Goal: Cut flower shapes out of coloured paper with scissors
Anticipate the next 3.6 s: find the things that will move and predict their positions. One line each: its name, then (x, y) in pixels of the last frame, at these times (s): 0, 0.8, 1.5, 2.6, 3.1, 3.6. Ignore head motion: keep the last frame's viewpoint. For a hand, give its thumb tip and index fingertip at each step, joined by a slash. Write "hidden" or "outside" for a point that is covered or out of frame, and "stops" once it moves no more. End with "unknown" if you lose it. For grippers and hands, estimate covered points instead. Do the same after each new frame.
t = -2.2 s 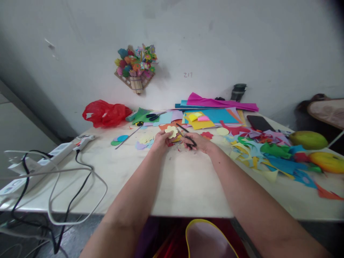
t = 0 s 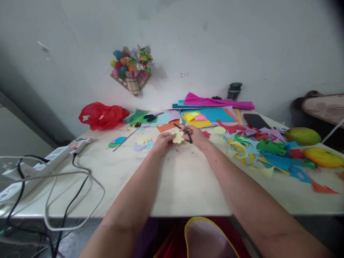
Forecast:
black-handled scissors: (185, 130) (187, 130) (189, 129) hidden (192, 132) (192, 131)
pale yellow paper flower: (177, 136) (178, 134) (181, 136) (177, 134) (142, 131) hidden
left hand: (177, 134)/(174, 137) (178, 135)/(174, 136) (179, 138)/(178, 133) (175, 134)/(172, 135) (150, 127)/(149, 130) (142, 138)/(139, 138)

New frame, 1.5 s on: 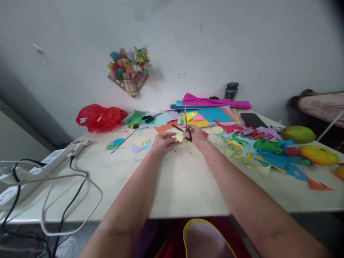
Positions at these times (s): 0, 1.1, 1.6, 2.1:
pale yellow paper flower: (179, 136) (175, 135) (140, 132) hidden
left hand: (177, 139)/(176, 134) (173, 135)/(170, 136) (148, 128)/(147, 131) (140, 140)/(137, 139)

